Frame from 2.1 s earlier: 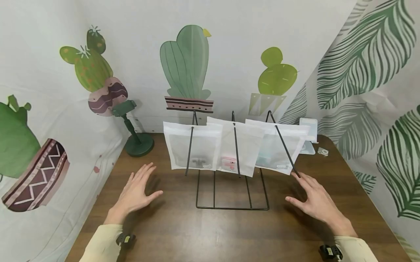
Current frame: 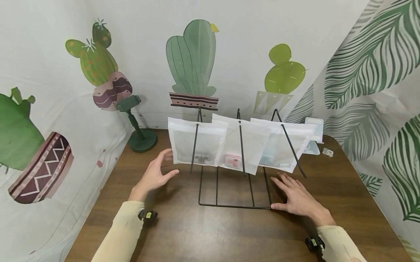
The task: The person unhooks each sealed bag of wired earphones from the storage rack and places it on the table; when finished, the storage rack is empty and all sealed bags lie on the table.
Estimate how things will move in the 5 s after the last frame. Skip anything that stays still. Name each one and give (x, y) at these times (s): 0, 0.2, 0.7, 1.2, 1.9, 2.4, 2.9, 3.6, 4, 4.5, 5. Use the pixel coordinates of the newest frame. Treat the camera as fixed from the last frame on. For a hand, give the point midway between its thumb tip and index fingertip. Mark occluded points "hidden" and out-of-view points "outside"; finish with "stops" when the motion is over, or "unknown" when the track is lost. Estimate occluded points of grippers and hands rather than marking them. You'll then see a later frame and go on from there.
white sealed bag with white earphones: (197, 143) (197, 143) (197, 143) (196, 143) (196, 143) (196, 144) (196, 145) (196, 146) (197, 148) (196, 150) (196, 152)
left hand: (176, 161) (177, 160) (180, 158) (181, 158) (184, 155) (184, 154) (185, 155) (184, 158) (184, 159) (185, 161) (184, 164)

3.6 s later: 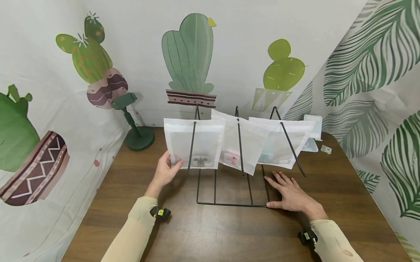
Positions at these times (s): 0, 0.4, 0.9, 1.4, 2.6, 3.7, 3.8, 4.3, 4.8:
white sealed bag with white earphones: (194, 144) (194, 146) (194, 149) (194, 150) (193, 156) (193, 160) (193, 161) (192, 163) (192, 165)
left hand: (182, 156) (182, 158) (182, 160) (182, 162) (183, 167) (182, 171) (182, 172) (182, 173) (181, 176)

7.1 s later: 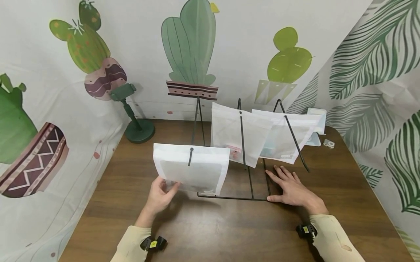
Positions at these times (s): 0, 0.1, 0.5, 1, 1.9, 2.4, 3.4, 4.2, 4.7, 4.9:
white sealed bag with white earphones: (191, 170) (191, 171) (190, 173) (190, 174) (189, 179) (189, 181) (189, 183) (189, 187) (182, 188) (178, 187)
left hand: (180, 180) (180, 180) (179, 182) (178, 184) (178, 188) (178, 189) (179, 191) (177, 194) (171, 197) (167, 195)

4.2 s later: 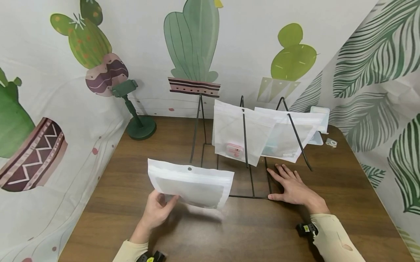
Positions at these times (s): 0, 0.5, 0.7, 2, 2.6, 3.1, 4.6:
white sealed bag with white earphones: (190, 185) (184, 185) (180, 184) (174, 164) (176, 160) (177, 160) (179, 166)
left hand: (178, 192) (172, 194) (168, 193) (157, 179) (159, 174) (160, 173) (159, 170)

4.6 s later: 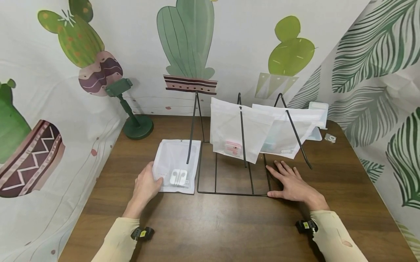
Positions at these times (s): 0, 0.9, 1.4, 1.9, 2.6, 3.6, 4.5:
left hand: (157, 170) (156, 172) (157, 169) (166, 165) (186, 161) (206, 153) (213, 146)

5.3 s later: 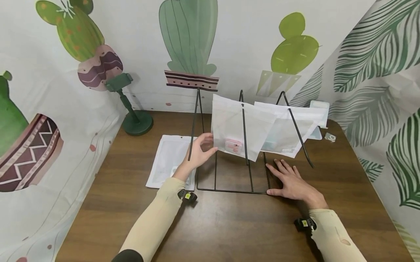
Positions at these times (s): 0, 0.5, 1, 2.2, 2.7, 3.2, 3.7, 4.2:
white sealed bag with pink earphones: (242, 129) (242, 129) (240, 131) (239, 132) (240, 134) (240, 136) (240, 141) (241, 145)
left hand: (216, 142) (220, 142) (223, 143) (227, 148) (226, 149) (225, 151) (225, 154) (224, 157)

